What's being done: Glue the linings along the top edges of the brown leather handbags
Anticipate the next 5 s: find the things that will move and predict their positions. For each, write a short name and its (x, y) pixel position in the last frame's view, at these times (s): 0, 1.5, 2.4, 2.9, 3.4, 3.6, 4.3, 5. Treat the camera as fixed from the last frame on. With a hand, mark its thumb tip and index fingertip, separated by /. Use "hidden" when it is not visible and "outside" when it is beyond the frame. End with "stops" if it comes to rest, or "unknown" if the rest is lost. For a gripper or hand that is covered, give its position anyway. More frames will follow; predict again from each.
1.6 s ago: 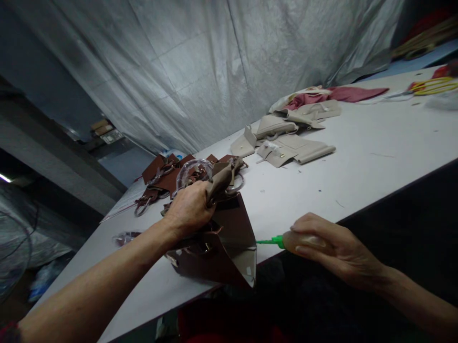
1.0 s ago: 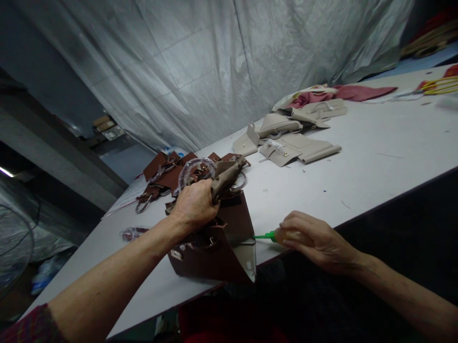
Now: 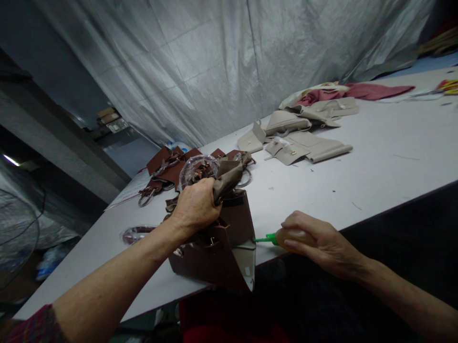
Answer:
brown leather handbag with olive lining: (216, 238) (216, 240) (215, 238) (215, 238) (215, 238) (211, 230) (214, 273) (216, 270)
glue bottle with green nozzle: (295, 238) (290, 237) (295, 255) (295, 262) (293, 257) (290, 258) (291, 243) (294, 249)
left hand: (216, 198)/(215, 192) (217, 201)/(214, 193) (218, 200)/(215, 192) (217, 200)/(213, 193) (214, 208)/(212, 198) (204, 206)/(202, 193) (192, 279)/(214, 265) (205, 291)/(218, 281)
right hand: (287, 241)/(283, 234) (287, 245)/(276, 246) (291, 258)/(288, 252) (289, 260)/(286, 255) (288, 260)/(286, 255) (288, 260)/(285, 253) (289, 247)/(286, 237) (293, 251)/(287, 245)

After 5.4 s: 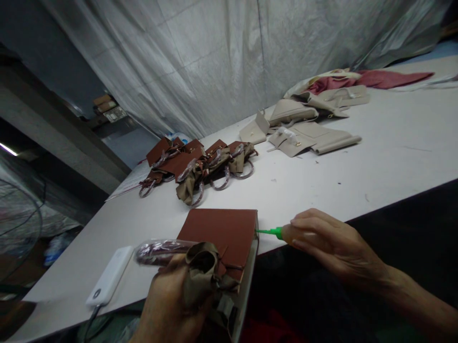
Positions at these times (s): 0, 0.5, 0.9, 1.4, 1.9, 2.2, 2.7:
glue bottle with green nozzle: (299, 234) (297, 231) (297, 235) (302, 250) (299, 258) (299, 255) (306, 290)
left hand: (208, 281)/(217, 269) (208, 284)/(219, 272) (206, 282)/(217, 270) (213, 288)/(223, 279) (213, 292)/(223, 286) (211, 292)/(221, 282) (215, 290)/(225, 287)
right hand: (296, 242)/(288, 235) (294, 239)/(288, 231) (294, 239)/(289, 232) (297, 249)/(293, 241) (298, 263)/(296, 261) (298, 266)/(297, 266) (306, 298)/(298, 294)

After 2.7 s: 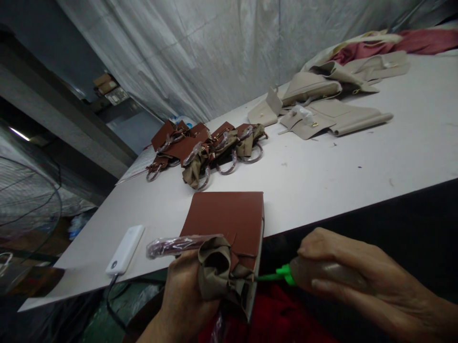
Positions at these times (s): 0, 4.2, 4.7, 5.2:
brown leather handbag with olive lining: (224, 243) (234, 212) (269, 224) (249, 185)
glue bottle with green nozzle: (320, 274) (343, 152) (298, 167) (275, 79)
left hand: (222, 269)/(233, 267) (191, 239)/(200, 242) (213, 247)/(222, 241) (204, 220)/(224, 229)
right hand: (319, 282)/(311, 278) (354, 130)/(328, 134) (294, 143)/(279, 152) (290, 37)/(276, 63)

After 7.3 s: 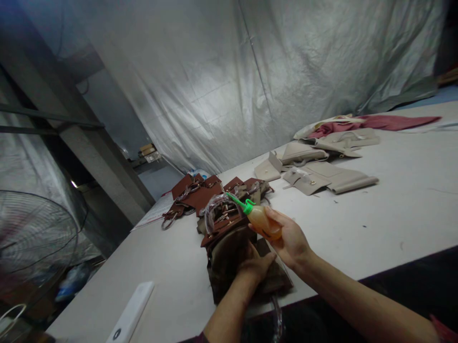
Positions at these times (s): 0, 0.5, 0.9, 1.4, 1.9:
brown leather handbag with olive lining: (240, 252) (240, 251) (236, 250) (221, 231) (224, 238)
glue bottle with green nozzle: (263, 221) (268, 221) (268, 223) (263, 227) (322, 251)
left hand: (274, 255)/(247, 236) (255, 256)/(256, 250) (248, 252)/(235, 241) (218, 229)/(219, 217) (197, 211)/(207, 205)
right hand: (264, 209)/(259, 210) (269, 209)/(264, 210) (270, 210)/(266, 210) (265, 212)/(259, 211) (318, 232)/(306, 230)

